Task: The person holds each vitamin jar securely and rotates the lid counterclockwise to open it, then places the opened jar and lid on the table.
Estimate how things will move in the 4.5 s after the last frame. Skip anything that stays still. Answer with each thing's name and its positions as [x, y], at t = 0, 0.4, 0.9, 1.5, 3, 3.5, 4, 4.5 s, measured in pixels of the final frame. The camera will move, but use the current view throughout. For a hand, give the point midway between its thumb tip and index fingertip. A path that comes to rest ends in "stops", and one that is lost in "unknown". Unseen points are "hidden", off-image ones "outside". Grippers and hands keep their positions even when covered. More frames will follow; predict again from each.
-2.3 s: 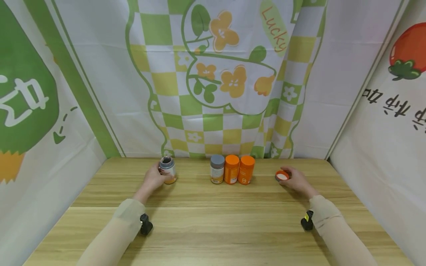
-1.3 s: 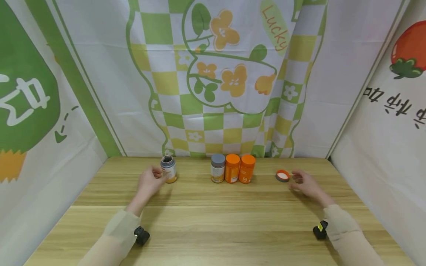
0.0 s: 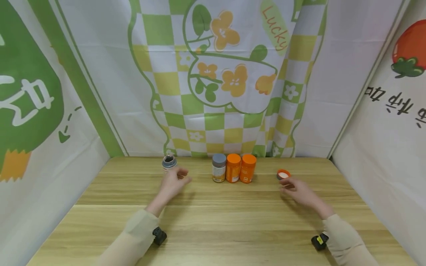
left hand: [184, 174] [189, 173] [197, 171] [203, 170] [213, 169] [212, 169] [210, 172] [209, 175]
right hand: [273, 184] [266, 184] [259, 186] [252, 186] [242, 186] [242, 186] [240, 186] [238, 185]

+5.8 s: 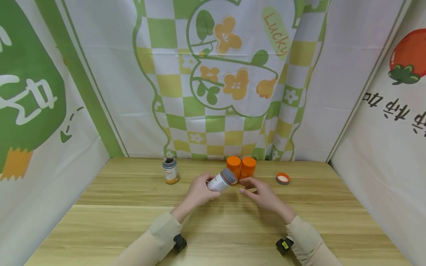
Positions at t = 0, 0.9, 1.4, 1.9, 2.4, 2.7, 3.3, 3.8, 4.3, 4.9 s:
gray vitamin jar with white and orange label: [218, 183] [220, 189] [222, 191] [224, 193] [224, 195] [224, 195] [223, 195] [224, 195] stops
gray jar lid with orange rim: [228, 176] [231, 182] [233, 184] [235, 186] [236, 188] [236, 188] [236, 188] [237, 190] [239, 191] [241, 191]
left hand: [212, 185] [216, 191] [217, 193] [219, 195] [219, 196] [219, 196] [219, 197] stops

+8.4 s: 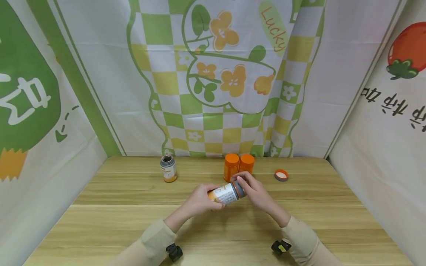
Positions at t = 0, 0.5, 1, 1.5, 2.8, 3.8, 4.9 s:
right hand: [229, 177] [230, 179] [229, 182] [227, 184] [228, 186] [229, 189] [229, 180]

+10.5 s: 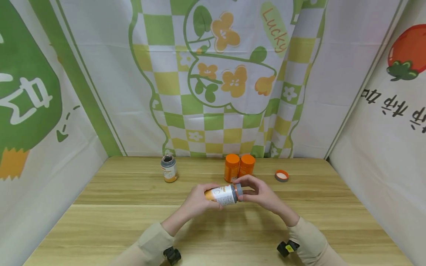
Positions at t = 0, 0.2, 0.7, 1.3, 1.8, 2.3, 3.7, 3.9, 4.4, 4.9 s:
gray vitamin jar with white and orange label: [220, 196] [220, 196] [220, 195] [221, 197] [221, 197] [220, 197] [219, 196] [219, 195] [218, 191] [214, 186]
left hand: [217, 196] [217, 196] [216, 197] [217, 198] [216, 198] [216, 198] [215, 196] [215, 197] [213, 193] [209, 189]

